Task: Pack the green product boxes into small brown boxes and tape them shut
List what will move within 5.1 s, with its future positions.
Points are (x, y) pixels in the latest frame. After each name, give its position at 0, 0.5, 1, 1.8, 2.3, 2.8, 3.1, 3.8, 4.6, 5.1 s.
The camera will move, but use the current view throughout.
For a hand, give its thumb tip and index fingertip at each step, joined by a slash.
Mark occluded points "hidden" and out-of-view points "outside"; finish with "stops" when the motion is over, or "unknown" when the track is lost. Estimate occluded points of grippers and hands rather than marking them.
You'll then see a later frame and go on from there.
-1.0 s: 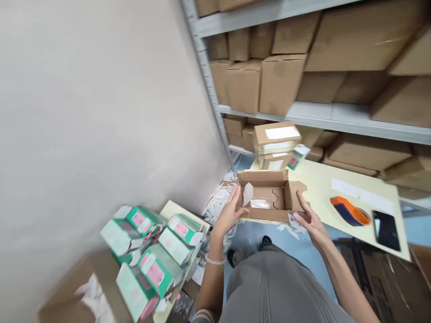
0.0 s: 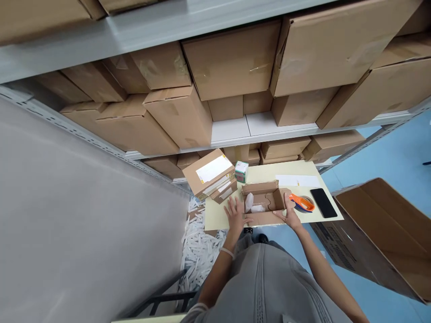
green and pink product box: (241, 171) (241, 171) (240, 172) (269, 175) (265, 188) (262, 199) (264, 201) (264, 201) (264, 201) hidden
left hand: (254, 215)/(238, 196) (255, 209)/(241, 194) (257, 218)/(244, 203) (259, 219)/(241, 203) (257, 217)/(241, 203) (257, 218)/(243, 204) (257, 219)/(242, 205) (256, 217)/(247, 201) (248, 204)/(248, 185) (263, 210)/(260, 195)
right hand: (273, 210)/(285, 195) (273, 192)/(279, 189) (240, 174)/(236, 162) (279, 179)/(284, 159) unknown

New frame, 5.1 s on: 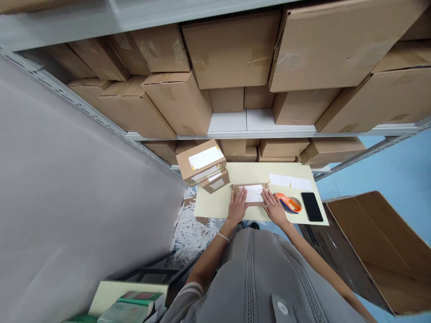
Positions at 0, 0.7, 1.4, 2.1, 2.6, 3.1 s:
orange and blue tape dispenser: (288, 203) (287, 203) (285, 187) (257, 189) stops
left hand: (248, 204)/(248, 191) (256, 207)/(256, 192) (249, 203)/(256, 191) (244, 187)/(249, 186) (248, 185)/(249, 185) (244, 182)/(245, 180)
right hand: (264, 205)/(260, 192) (286, 211)/(287, 208) (291, 189)/(289, 194) (262, 179)/(268, 189) stops

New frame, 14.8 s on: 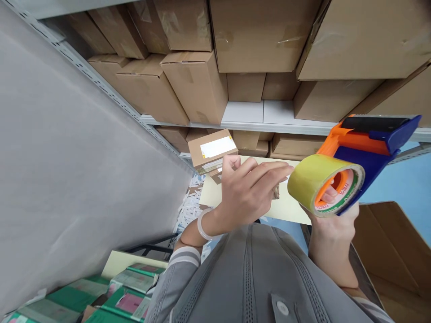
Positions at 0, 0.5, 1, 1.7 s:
orange and blue tape dispenser: hidden (350, 165) (340, 166) (359, 174)
left hand: (279, 176)/(290, 168) (277, 182)/(284, 174) (274, 174)/(278, 172) (283, 183)/(279, 171)

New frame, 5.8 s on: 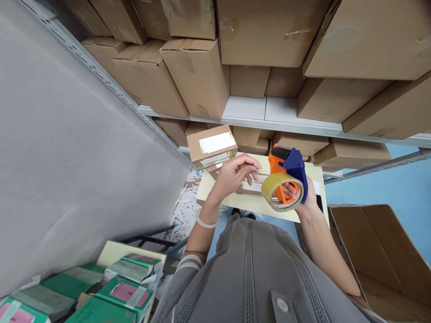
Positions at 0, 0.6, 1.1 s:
orange and blue tape dispenser: (286, 178) (291, 182) (294, 193)
left hand: (258, 166)/(259, 170) (244, 168)/(249, 172) (250, 188)/(254, 186)
right hand: (294, 169)/(298, 188) (298, 173)/(306, 189) (302, 187)/(304, 194)

